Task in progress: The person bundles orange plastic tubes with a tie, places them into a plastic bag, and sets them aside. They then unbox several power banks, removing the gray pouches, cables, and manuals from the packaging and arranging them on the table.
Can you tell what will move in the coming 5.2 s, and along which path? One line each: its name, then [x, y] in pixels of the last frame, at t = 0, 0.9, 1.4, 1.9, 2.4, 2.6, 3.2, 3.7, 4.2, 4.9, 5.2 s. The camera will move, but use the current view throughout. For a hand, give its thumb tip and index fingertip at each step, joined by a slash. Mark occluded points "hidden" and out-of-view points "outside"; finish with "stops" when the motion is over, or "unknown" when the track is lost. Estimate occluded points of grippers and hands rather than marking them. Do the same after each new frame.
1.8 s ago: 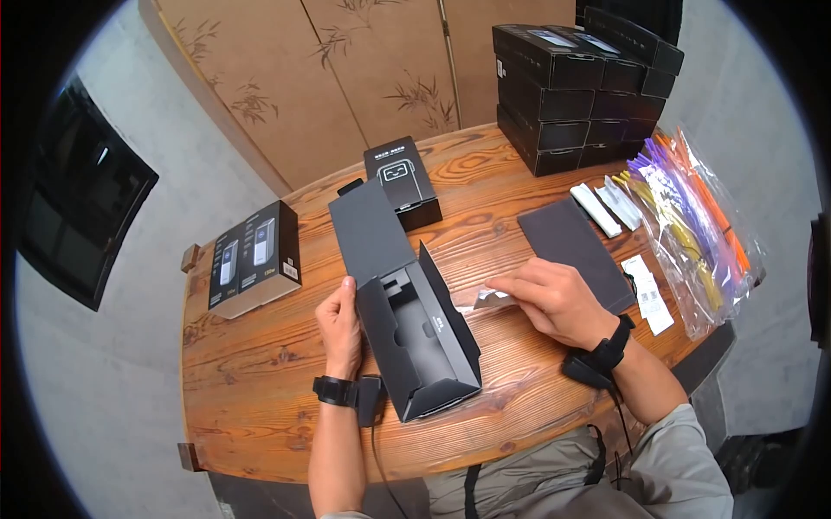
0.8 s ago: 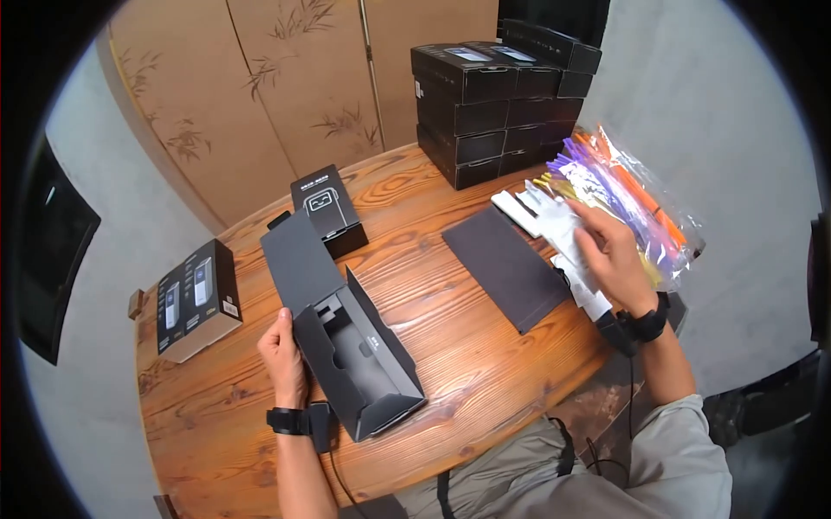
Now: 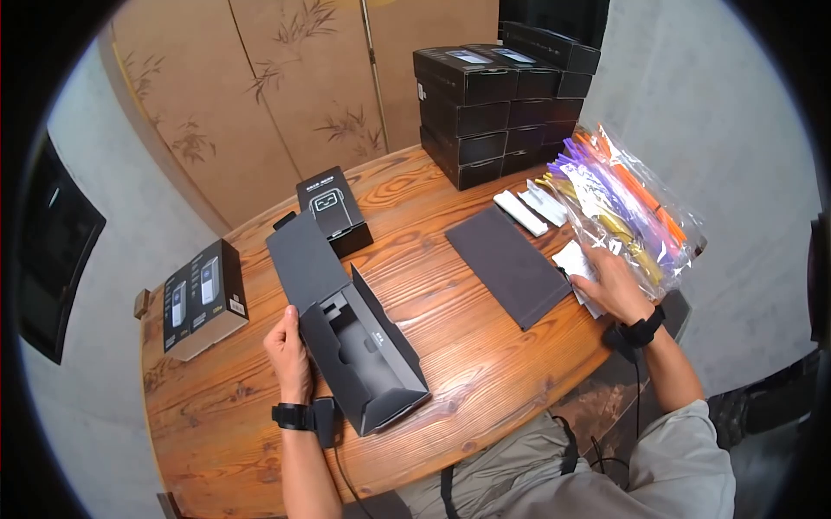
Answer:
black box with smiley drawing: [362, 357] [361, 357] [362, 356] [362, 354] [364, 353] [354, 353] [357, 353] [355, 342] [355, 324] stops
left hand: [288, 307]/[306, 333] [289, 307]/[308, 331] [289, 307]/[307, 334] [289, 307]/[308, 332] [290, 310]/[309, 329] [287, 309]/[305, 330] [298, 312]/[307, 322] [296, 313]/[293, 301] [314, 325]/[303, 287] [311, 332]/[306, 286] [319, 325]/[306, 286]
right hand: [579, 278]/[587, 247] [582, 295]/[583, 256] [580, 295]/[574, 252] [533, 299]/[525, 280] [419, 335]/[405, 291] [393, 359]/[366, 309] [399, 386]/[367, 328] [406, 393]/[371, 331] [400, 376]/[385, 295] [398, 370]/[380, 300] [399, 371]/[378, 309]

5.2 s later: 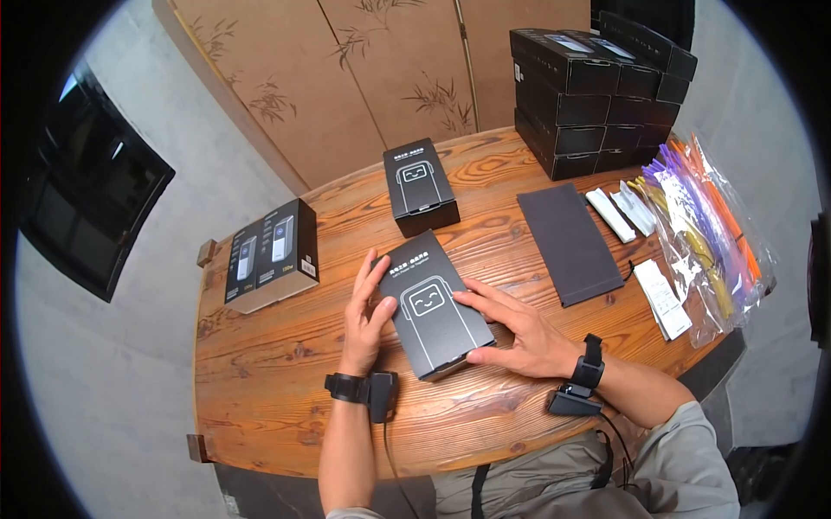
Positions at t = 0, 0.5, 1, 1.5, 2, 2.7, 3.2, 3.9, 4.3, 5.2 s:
left hand: [395, 301]/[387, 258] [408, 309]/[388, 257] stops
right hand: [471, 361]/[460, 294] [474, 347]/[461, 294] [472, 347]/[461, 293] [472, 350]/[460, 293] [466, 357]/[459, 296] [467, 371]/[446, 356] [468, 370]/[453, 362] [473, 366]/[474, 361] stops

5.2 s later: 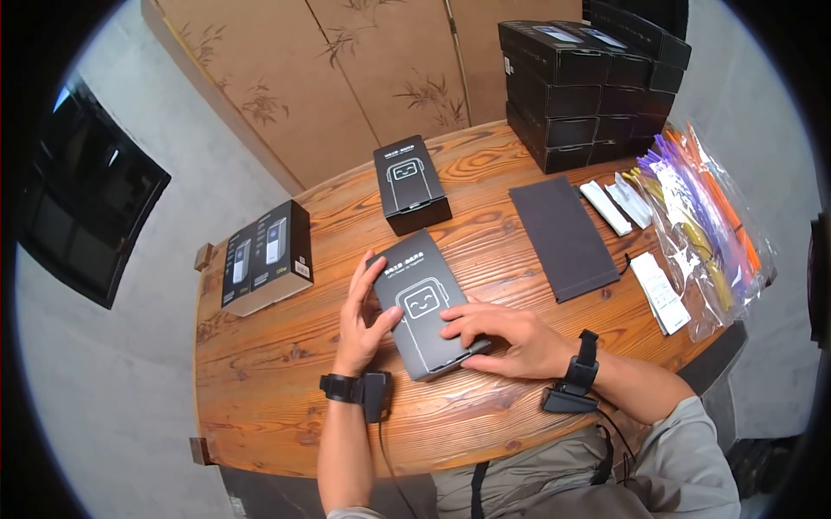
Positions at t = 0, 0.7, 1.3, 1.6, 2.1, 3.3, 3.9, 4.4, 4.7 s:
black box with smiley drawing: [425, 305] [423, 306] [419, 294] [413, 293] [408, 291] [359, 249] [363, 198] stops
left hand: [402, 310]/[383, 259] [400, 309]/[383, 259] [392, 299]/[372, 257] [382, 295]/[363, 258] [379, 292]/[359, 259] [363, 303]/[347, 262] [362, 243]/[353, 207] [356, 268]/[332, 255] [352, 275]/[348, 264]
right hand: [468, 365]/[466, 354] [467, 361]/[465, 348] [469, 342]/[452, 313] [473, 328]/[455, 299] [472, 324]/[453, 292] [474, 326]/[458, 308] [470, 326]/[460, 318] [470, 328]/[460, 321] [476, 332]/[458, 318]

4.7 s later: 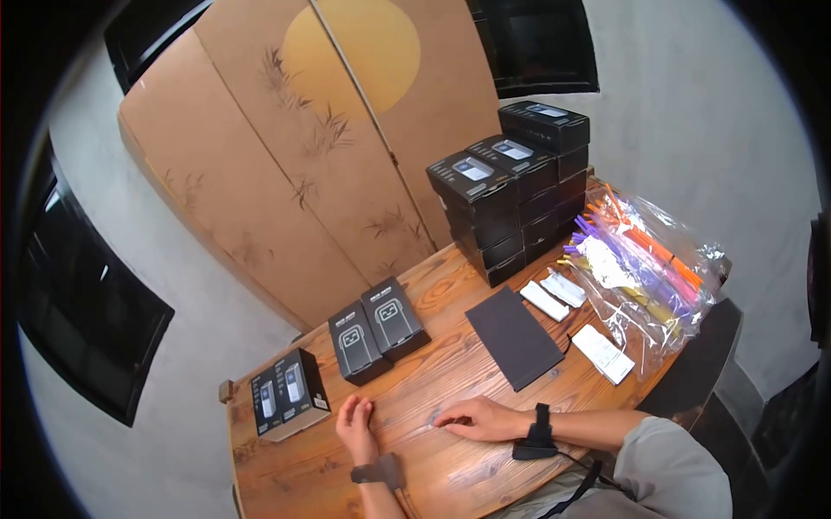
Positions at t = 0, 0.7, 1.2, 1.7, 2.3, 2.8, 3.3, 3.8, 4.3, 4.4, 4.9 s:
black printed power bank sleeve: [544, 123] [544, 123] [544, 123] [544, 122] [545, 211] [460, 395] [432, 406] [424, 405] [421, 415] stops
right hand: [450, 431]/[436, 424] [522, 450]/[502, 455] [569, 168]/[597, 136] [551, 144]/[588, 109] [586, 269]/[602, 196] [495, 441]/[498, 391] [476, 436]/[454, 401] [457, 412]/[439, 383] [471, 437]/[436, 387] stops

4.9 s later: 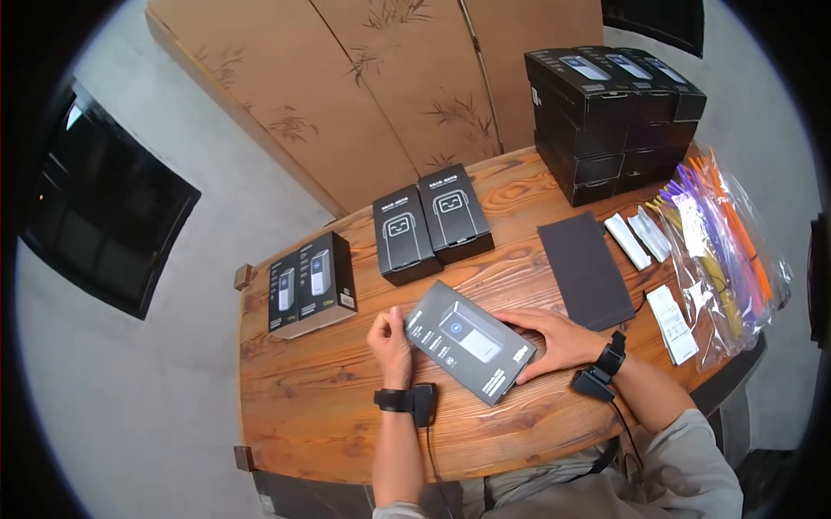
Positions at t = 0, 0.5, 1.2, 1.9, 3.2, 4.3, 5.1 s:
black printed power bank sleeve: [469, 340] [467, 343] [457, 345] [454, 341] [434, 323] [426, 342] [413, 363]
black box with smiley drawing: hidden hidden hidden [510, 365] [506, 325] [543, 370] [533, 386]
left hand: [393, 308]/[400, 329] [381, 310]/[397, 336] [351, 320]/[384, 343] [352, 317]/[380, 345] [358, 317]/[381, 318] [346, 322]/[366, 325] [344, 321]/[363, 333]
right hand: [521, 383]/[495, 312] [522, 385]/[496, 315] [521, 378]/[499, 315] [506, 396]/[496, 307] [520, 366]/[515, 292] [598, 426]/[593, 370] [438, 364]/[443, 333]

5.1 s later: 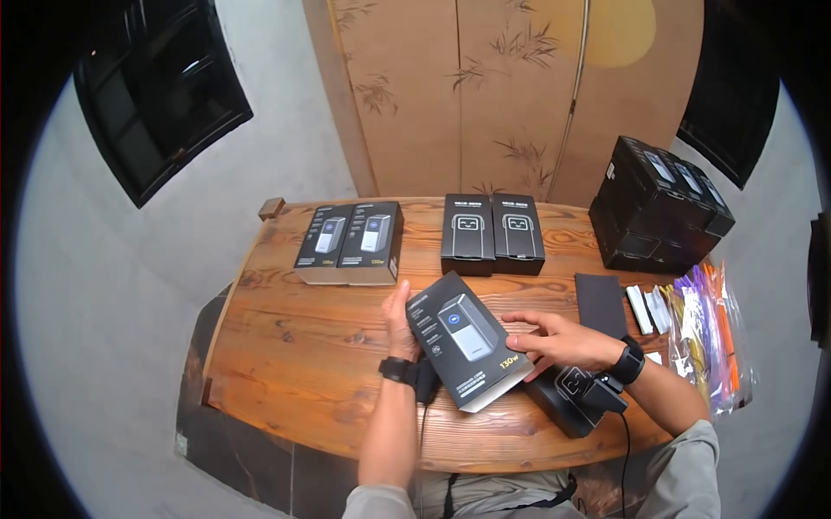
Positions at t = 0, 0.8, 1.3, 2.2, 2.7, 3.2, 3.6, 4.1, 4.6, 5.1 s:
black printed power bank sleeve: [466, 340] [427, 239] [414, 241] stops
black box with smiley drawing: [571, 393] [571, 393] [571, 393] [571, 393] [571, 393] [571, 393] [571, 393] [574, 379] [528, 357] [502, 352]
left hand: [403, 282]/[418, 300] [382, 284]/[397, 275] [386, 284]/[382, 278] [388, 283]/[377, 272] [389, 283]/[365, 268] [396, 282]/[374, 266] [388, 282]/[370, 270] [387, 285]/[381, 283] [434, 312]/[435, 307] [425, 309]/[426, 306]
right hand: [510, 340]/[503, 321] [442, 246]/[464, 233] [422, 251]/[446, 247] [433, 260]/[438, 250] [441, 268]/[445, 255] [437, 287]/[438, 249] [462, 290]/[454, 260] [607, 420]/[598, 351] [573, 401]/[567, 342] [555, 391]/[547, 354]

